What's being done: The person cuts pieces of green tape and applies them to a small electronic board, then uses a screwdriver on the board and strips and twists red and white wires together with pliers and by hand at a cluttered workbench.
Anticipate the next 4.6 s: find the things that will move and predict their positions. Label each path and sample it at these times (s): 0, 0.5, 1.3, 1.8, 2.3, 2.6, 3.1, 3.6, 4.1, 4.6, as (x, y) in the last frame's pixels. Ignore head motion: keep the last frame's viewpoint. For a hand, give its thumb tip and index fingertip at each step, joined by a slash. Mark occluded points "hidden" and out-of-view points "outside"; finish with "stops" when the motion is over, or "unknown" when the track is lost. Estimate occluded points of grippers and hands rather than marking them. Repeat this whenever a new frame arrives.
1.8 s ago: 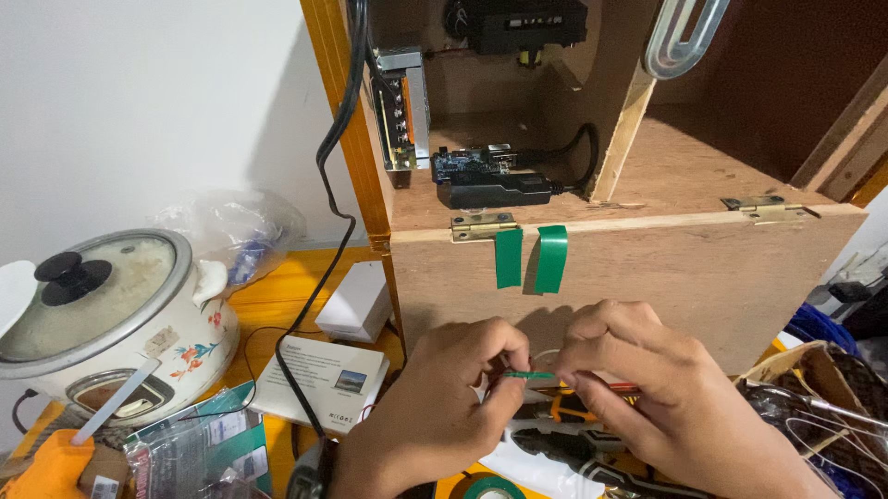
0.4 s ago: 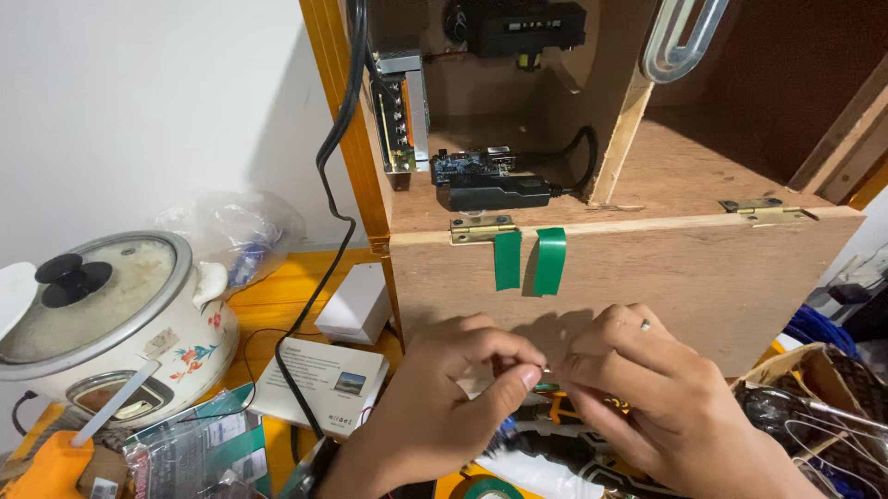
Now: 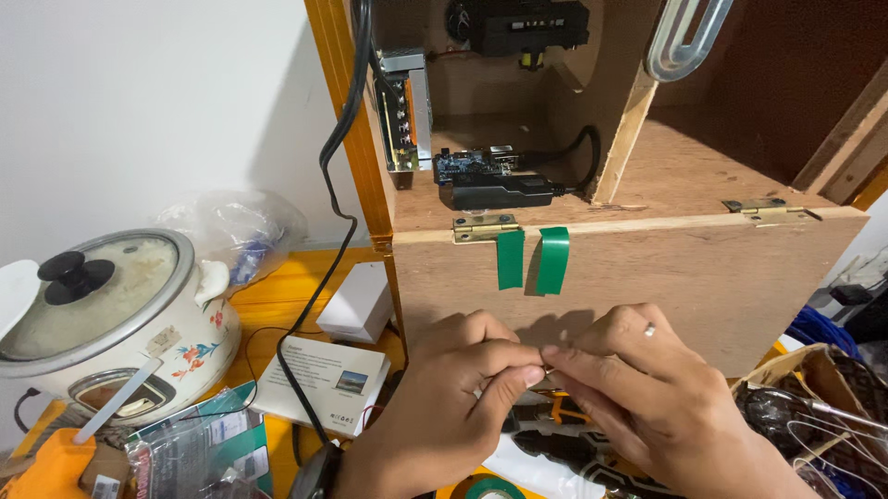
red and white wire bundle with small board: (547, 371) (551, 371) (558, 369) (558, 404) (556, 411) (554, 400) (544, 369) (544, 365) (529, 344) (520, 359)
left hand: (534, 373)/(537, 368) (536, 383)/(537, 367) (547, 385)/(537, 375) (541, 400)/(534, 398) (541, 410)/(540, 406) (551, 408)/(538, 391) (529, 375)/(527, 353) (534, 373)/(529, 358) (519, 354)/(512, 327) (493, 375)/(501, 336)
right hand: (565, 393)/(553, 351) (562, 395)/(561, 372) (575, 403)/(563, 386) (583, 414)/(557, 378) (583, 437)/(554, 395) (572, 420)/(572, 388) (559, 394)/(554, 350) (557, 384)/(555, 358) (542, 348)/(550, 339) (537, 370)/(537, 361)

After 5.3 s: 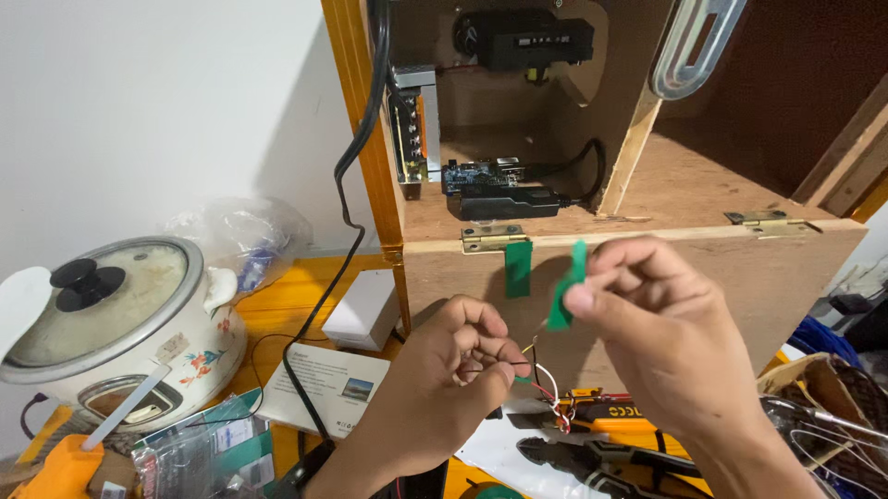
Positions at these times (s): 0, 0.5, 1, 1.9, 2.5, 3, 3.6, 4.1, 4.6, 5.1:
red and white wire bundle with small board: (541, 381) (545, 378) (525, 361) (535, 395) (539, 403) (512, 374) (544, 383) (534, 392) (501, 379) (556, 390)
green tape strip: (568, 287) (538, 324) (520, 327) (516, 369) (512, 388) (508, 375) (522, 391) (511, 386) (515, 372) (555, 340)
left hand: (501, 373)/(502, 338) (510, 366)/(498, 330) (508, 351)/(483, 331) (509, 373)/(502, 355) (501, 368)/(500, 387) (494, 356)/(502, 378) (498, 363)/(503, 378) (489, 359)/(492, 375) (499, 351)/(502, 366) (526, 373)/(513, 369)
right hand: (583, 289)/(587, 265) (572, 337)/(560, 296) (531, 363)/(541, 289) (532, 375)/(539, 373) (546, 404)/(541, 374) (541, 424)/(516, 386) (572, 373)/(556, 342) (550, 437)/(532, 394) (531, 423)/(522, 391) (544, 338)/(540, 339)

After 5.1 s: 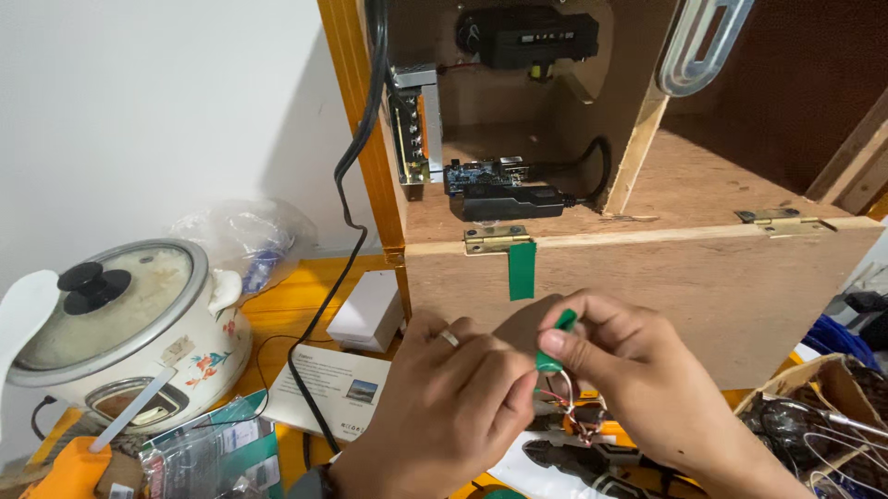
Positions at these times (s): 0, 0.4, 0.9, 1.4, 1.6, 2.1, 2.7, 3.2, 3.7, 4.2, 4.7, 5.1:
red and white wire bundle with small board: (558, 391) (510, 363) (543, 421) (507, 367) (504, 369) (512, 368) (509, 372) (555, 416) (521, 383) (548, 344) (573, 309) (573, 304)
green tape strip: (556, 341) (531, 318) (542, 394) (513, 365) (513, 366) (528, 345) (511, 368) (540, 388) (526, 370) (545, 339) (562, 292) (561, 302)
left hand: (527, 375)/(514, 370) (511, 363)/(496, 362) (521, 393)/(505, 393) (498, 367)/(495, 370) (498, 369)/(492, 370) (496, 372)/(484, 371) (496, 389)/(488, 389) (515, 384)/(503, 370) (503, 364)/(505, 347) (528, 344)/(521, 343) (536, 297)/(520, 290) (540, 307)/(524, 293)
right hand: (546, 339)/(542, 340) (528, 368)/(525, 328) (545, 388)/(541, 400) (523, 414)/(524, 385) (551, 413)/(540, 384) (529, 388)/(560, 309) (532, 383)/(520, 356) (538, 372)/(533, 388) (532, 398)/(534, 345) (565, 359)/(557, 329) (584, 287)/(576, 295) (581, 328)/(582, 305)

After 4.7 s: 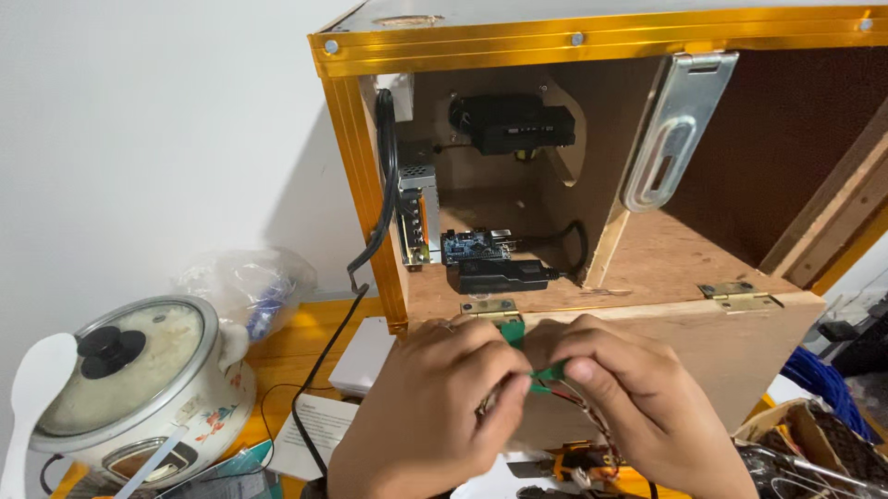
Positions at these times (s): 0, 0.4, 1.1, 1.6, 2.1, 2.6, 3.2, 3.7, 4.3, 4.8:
red and white wire bundle with small board: (558, 391) (558, 385) (578, 407) (541, 373) (548, 363) (555, 375) (575, 390) (550, 380) (597, 422) (549, 373)
green tape strip: (548, 374) (547, 381) (569, 369) (547, 356) (548, 335) (552, 371) (562, 388) (570, 382) (580, 374) (553, 360)
left hand: (525, 384)/(511, 377) (529, 390)/(514, 380) (528, 402)/(518, 383) (537, 365)/(520, 359) (531, 359)/(519, 357) (541, 377)/(532, 373) (548, 383)/(540, 370) (545, 387)/(541, 375) (558, 403)/(544, 402) (544, 373)/(529, 371)
right hand: (567, 367)/(561, 371) (566, 403)/(567, 380) (573, 365)/(557, 382) (562, 379)/(567, 365) (562, 375)/(562, 341) (562, 381)/(570, 371) (548, 434)/(565, 365) (575, 390)/(564, 370) (569, 382)/(568, 375) (560, 386)/(565, 362)

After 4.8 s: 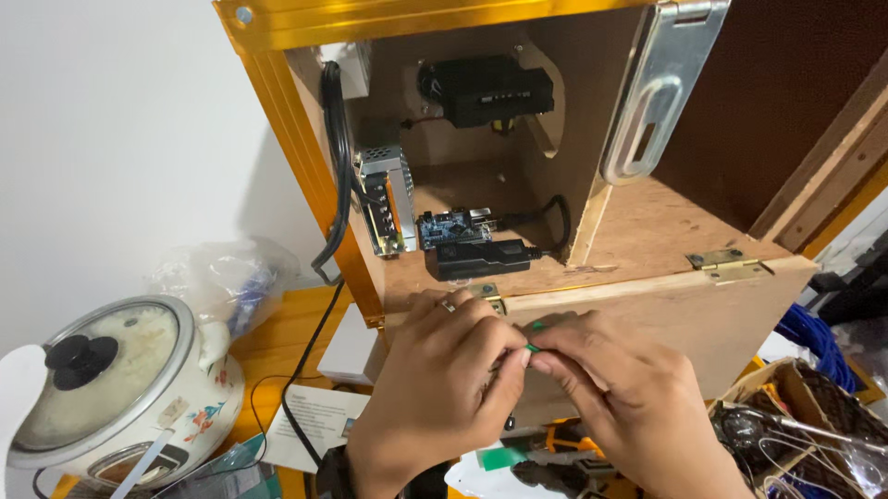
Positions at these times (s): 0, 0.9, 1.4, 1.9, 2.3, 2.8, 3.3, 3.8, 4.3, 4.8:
red and white wire bundle with small board: (530, 352) (556, 380) (522, 447) (528, 458) (526, 435) (509, 444) (498, 437) (487, 443) (474, 469) (461, 472)
green tape strip: (533, 338) (546, 372) (519, 436) (519, 443) (522, 428) (514, 446) (512, 438) (492, 445) (481, 476) (461, 473)
left hand: (524, 353)/(507, 353) (534, 375)/(524, 361) (515, 446)/(505, 436) (505, 452)/(499, 444) (519, 435)/(507, 415) (506, 460)/(500, 444) (498, 450)/(492, 411) (475, 426)/(476, 395) (472, 467)/(482, 416) (443, 464)/(457, 436)
right hand: (542, 364)/(547, 339) (550, 403)/(558, 362) (538, 456)/(538, 431) (536, 444)/(537, 447) (537, 423)/(535, 432) (533, 441)/(525, 451) (535, 447)/(522, 437) (522, 432)/(510, 421) (515, 487)/(514, 473) (520, 479)/(504, 449)

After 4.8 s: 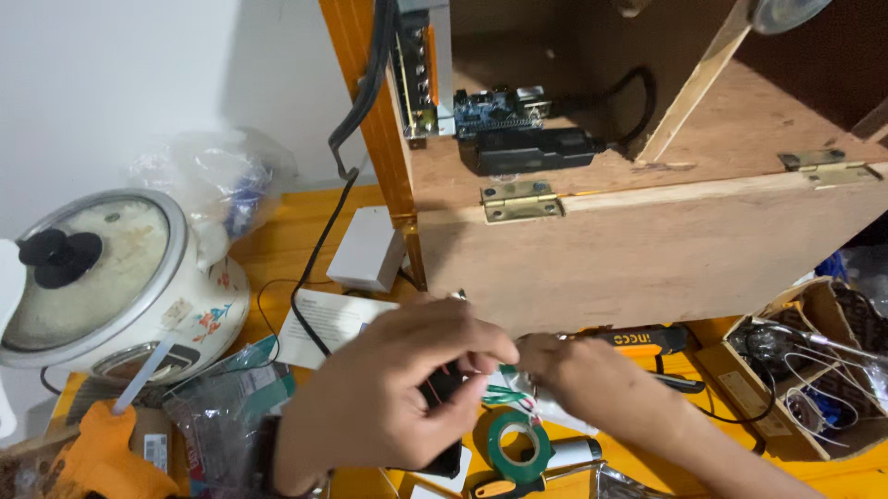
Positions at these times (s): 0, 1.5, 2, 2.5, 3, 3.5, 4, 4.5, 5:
red and white wire bundle with small board: (505, 394) (540, 290) (589, 304) (559, 266) (560, 273) (573, 280) (589, 276) (580, 275) (570, 276)
green tape strip: (505, 395) (536, 283) (583, 306) hidden hidden hidden (589, 278) (572, 275) (566, 278)
green tape strip: hidden (704, 181) (617, 201) (580, 238) (596, 226) (595, 212) (606, 185) (588, 211) (580, 217)
left hand: (481, 384)/(501, 356) (495, 242)/(511, 229) (541, 292)/(546, 256) (556, 281)/(554, 248) (574, 284)/(566, 258) (556, 282)/(567, 252) (542, 269)/(537, 215) (534, 249)/(512, 215) (535, 253)/(514, 222)
right hand: (539, 394)/(522, 366) (720, 194)/(743, 158) (621, 239)/(600, 228) (585, 294)/(576, 277) (592, 289)/(586, 274) (590, 278)/(583, 250) (607, 240)/(605, 165) (584, 258)/(596, 154) (589, 266)/(609, 159)

